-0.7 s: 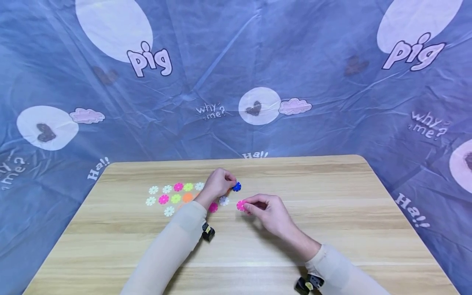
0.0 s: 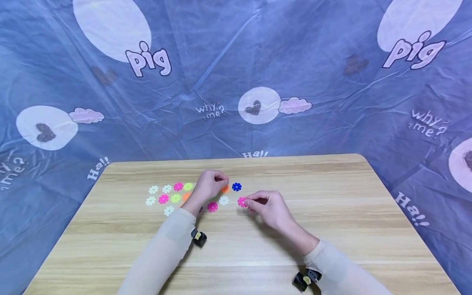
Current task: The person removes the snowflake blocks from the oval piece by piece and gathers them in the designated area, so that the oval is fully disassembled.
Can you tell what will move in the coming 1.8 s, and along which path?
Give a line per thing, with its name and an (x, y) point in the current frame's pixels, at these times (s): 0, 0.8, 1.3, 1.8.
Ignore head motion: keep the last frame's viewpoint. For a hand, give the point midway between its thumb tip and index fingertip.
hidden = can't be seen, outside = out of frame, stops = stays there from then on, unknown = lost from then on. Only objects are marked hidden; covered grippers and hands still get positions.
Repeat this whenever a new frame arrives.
left hand: (232, 182) (214, 186) (214, 187) (209, 186)

